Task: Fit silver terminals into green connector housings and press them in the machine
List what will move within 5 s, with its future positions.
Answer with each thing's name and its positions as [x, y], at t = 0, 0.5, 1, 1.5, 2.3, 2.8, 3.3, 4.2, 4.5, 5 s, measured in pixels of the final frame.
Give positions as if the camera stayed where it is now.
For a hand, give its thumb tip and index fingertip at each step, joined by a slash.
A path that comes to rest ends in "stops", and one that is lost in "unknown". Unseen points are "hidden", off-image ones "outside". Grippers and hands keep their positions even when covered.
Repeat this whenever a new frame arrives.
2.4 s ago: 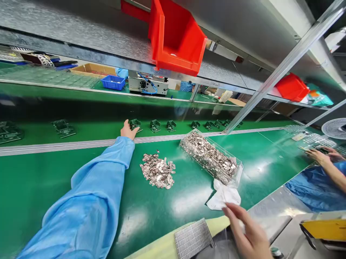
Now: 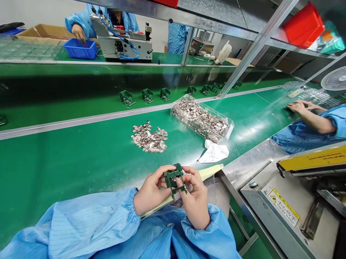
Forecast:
green connector housing: [175, 180] [174, 183] [181, 190] [200, 170] [199, 171] [201, 171] [200, 170] [206, 179] [208, 181] outside
left hand: [175, 188]/[177, 170] [173, 184]/[175, 173] [178, 190]/[180, 178] [202, 173]/[198, 162] [196, 174]/[196, 162] [198, 175]/[197, 162] [198, 174]/[197, 162] [199, 182]/[200, 170] [202, 183]/[201, 170] [286, 243]/[307, 223]
right hand: [178, 179]/[177, 182] [178, 182]/[180, 183] [189, 189]/[189, 191] [202, 184]/[194, 191] [190, 191]/[185, 198] [193, 192]/[191, 204] [204, 194]/[200, 195] [205, 177]/[204, 183] [209, 182]/[209, 185] outside

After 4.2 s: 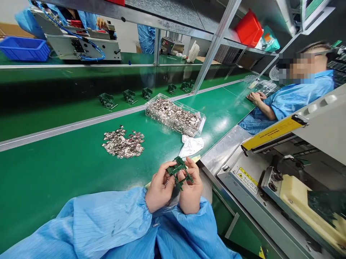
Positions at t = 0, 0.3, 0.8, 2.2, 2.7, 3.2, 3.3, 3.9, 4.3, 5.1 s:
green connector housing: [180, 172] [181, 173] [262, 232] [329, 204] stops
green connector housing: [327, 204] [327, 204] [327, 204] [227, 185] [226, 176] [73, 107] [74, 106] [84, 104] stops
green connector housing: hidden hidden hidden hidden outside outside outside outside [48, 150] [111, 172]
left hand: [175, 176]/[176, 164] [178, 176]/[177, 164] [243, 209]/[257, 189] [233, 197]/[236, 178] [227, 185]/[233, 172] [78, 106]/[64, 99] [76, 107]/[57, 100] outside [50, 152]/[35, 142] [118, 177]/[110, 161]
right hand: [179, 170]/[180, 176] [184, 174]/[184, 177] [286, 258]/[291, 219] unknown

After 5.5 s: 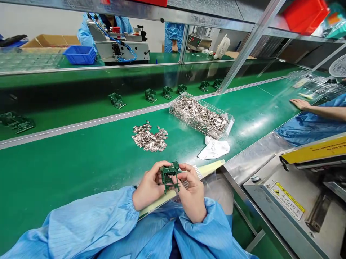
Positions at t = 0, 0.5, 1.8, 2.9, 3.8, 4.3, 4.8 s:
green connector housing: [171, 177] [172, 179] [203, 171] [202, 170] [205, 176] [204, 176] outside
left hand: [174, 185]/[171, 168] [169, 179]/[171, 170] [204, 172]/[200, 162] [203, 171]/[198, 161] [200, 178]/[200, 167] [201, 178]/[200, 167] [332, 250]/[345, 221]
right hand: [174, 177]/[174, 180] [174, 178]/[175, 180] [195, 185]/[189, 191] [201, 196]/[198, 185] [205, 177]/[203, 178] [209, 179]/[215, 170] outside

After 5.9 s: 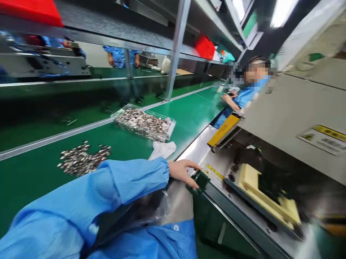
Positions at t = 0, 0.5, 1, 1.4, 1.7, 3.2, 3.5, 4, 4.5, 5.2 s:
green connector housing: [199, 181] [199, 179] [21, 131] [51, 122] stops
green connector housing: hidden outside outside outside outside [99, 195] [101, 199] [105, 201] [100, 203] [113, 196]
left hand: [199, 190]/[204, 174] [174, 161]/[176, 144] [22, 129]/outside outside outside [103, 205]/[93, 181] [103, 209]/[101, 188] [95, 206]/[102, 191] [95, 204]/[99, 193] [113, 196]/[113, 186]

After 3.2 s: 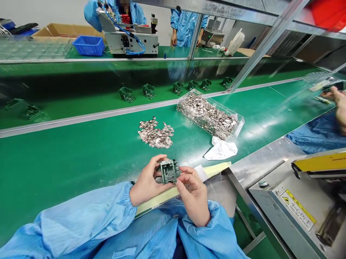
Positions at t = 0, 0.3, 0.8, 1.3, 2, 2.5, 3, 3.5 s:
green connector housing: [169, 171] [170, 175] [172, 179] [170, 179] [181, 179] [199, 169] [203, 178] [204, 181]
left hand: [174, 183]/[167, 158] [172, 185]/[172, 167] [169, 181]/[172, 170] [170, 179]/[170, 170] [188, 182]/[183, 170] [203, 173]/[197, 163] [200, 179]/[201, 168] [200, 182]/[202, 172]
right hand: [176, 180]/[176, 182] [174, 181]/[173, 181] [175, 178]/[175, 183] [172, 179]/[175, 181] [207, 194]/[205, 192] [202, 188]/[199, 190] [208, 182]/[206, 180] [203, 180]/[206, 184]

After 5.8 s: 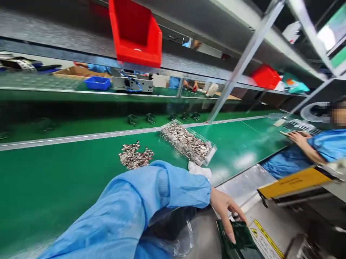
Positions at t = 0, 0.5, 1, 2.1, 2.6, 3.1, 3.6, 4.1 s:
green connector housing: [238, 240] [149, 131] hidden [122, 121] stops
green connector housing: [46, 124] [46, 124] [46, 124] [46, 124] [46, 124] [56, 122] [72, 159] [81, 167]
ribbed silver metal block: [164, 206] [164, 206] [160, 203] [166, 202] [161, 196] [156, 191] [159, 200] [159, 200]
left hand: [233, 241]/[246, 232] [151, 138]/[152, 128] unknown

